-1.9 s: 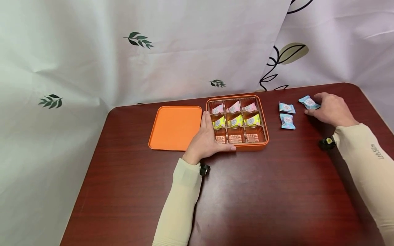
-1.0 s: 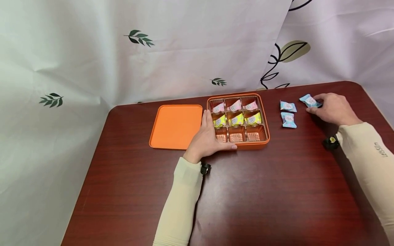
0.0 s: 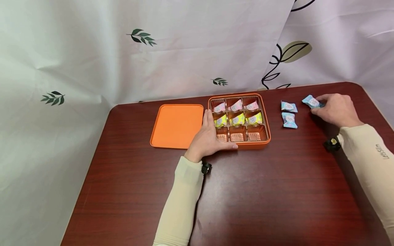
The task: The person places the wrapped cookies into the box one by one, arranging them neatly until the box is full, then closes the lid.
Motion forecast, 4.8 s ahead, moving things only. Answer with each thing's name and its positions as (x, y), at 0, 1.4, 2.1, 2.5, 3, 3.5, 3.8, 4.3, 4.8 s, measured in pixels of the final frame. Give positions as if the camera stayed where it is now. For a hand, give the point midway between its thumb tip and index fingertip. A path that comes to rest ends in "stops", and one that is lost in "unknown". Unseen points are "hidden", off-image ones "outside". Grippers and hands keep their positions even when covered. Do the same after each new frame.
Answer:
blue wrapped cookie: (313, 103) (301, 101) (291, 106) (286, 110) (280, 115) (273, 119) (271, 122) (267, 126) (263, 127)
right hand: (317, 103) (304, 104) (296, 108) (290, 112) (284, 117) (277, 121) (274, 124) (270, 127) (265, 129)

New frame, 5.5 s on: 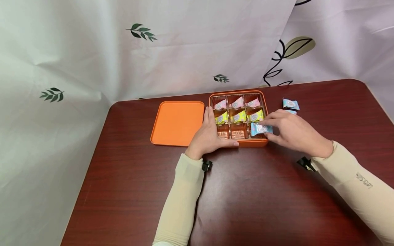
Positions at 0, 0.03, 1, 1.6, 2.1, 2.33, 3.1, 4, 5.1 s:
right hand: (263, 130) (263, 130) (260, 131) (259, 133) (258, 135) (257, 136) (257, 132) (260, 128) (268, 120)

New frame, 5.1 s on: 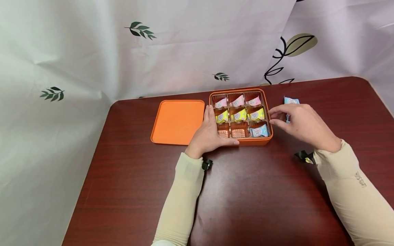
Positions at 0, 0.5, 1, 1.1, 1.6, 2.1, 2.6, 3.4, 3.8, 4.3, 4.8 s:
blue wrapped cookie: (291, 102) (291, 102) (291, 102) (291, 102) (291, 102) (292, 102) (294, 103) (299, 106) (300, 106) (302, 104) (302, 103)
right hand: (269, 119) (277, 108) (285, 103) (286, 102) (290, 101) (293, 103) (297, 105) (301, 106) stops

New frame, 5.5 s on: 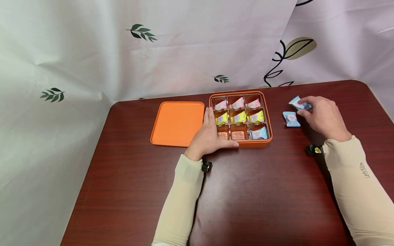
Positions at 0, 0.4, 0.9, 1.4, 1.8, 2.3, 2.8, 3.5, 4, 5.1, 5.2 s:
blue wrapped cookie: (300, 104) (297, 103) (294, 103) (290, 103) (287, 104) (284, 104) (279, 106) (269, 110) (262, 115) (247, 127) (246, 128)
right hand: (300, 106) (297, 106) (294, 106) (290, 107) (287, 108) (284, 108) (280, 110) (271, 115) (264, 120) (249, 132) (247, 132)

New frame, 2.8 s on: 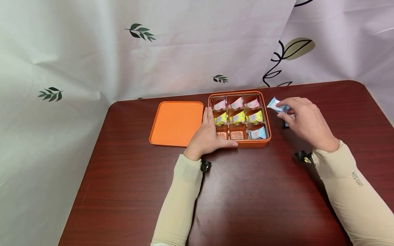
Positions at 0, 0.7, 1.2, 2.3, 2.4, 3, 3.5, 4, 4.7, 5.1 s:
blue wrapped cookie: (278, 106) (268, 110) (261, 115) (246, 127) (245, 128) (242, 130) (241, 132) (238, 134) stops
right hand: (278, 110) (269, 115) (263, 119) (248, 132) (246, 132) (244, 135) (243, 135) (237, 136) stops

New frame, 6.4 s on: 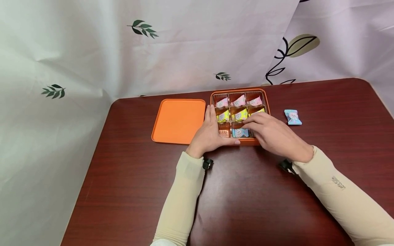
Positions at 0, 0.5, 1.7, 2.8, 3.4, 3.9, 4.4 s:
right hand: (247, 129) (256, 124) (284, 116) (295, 116) (291, 117) stops

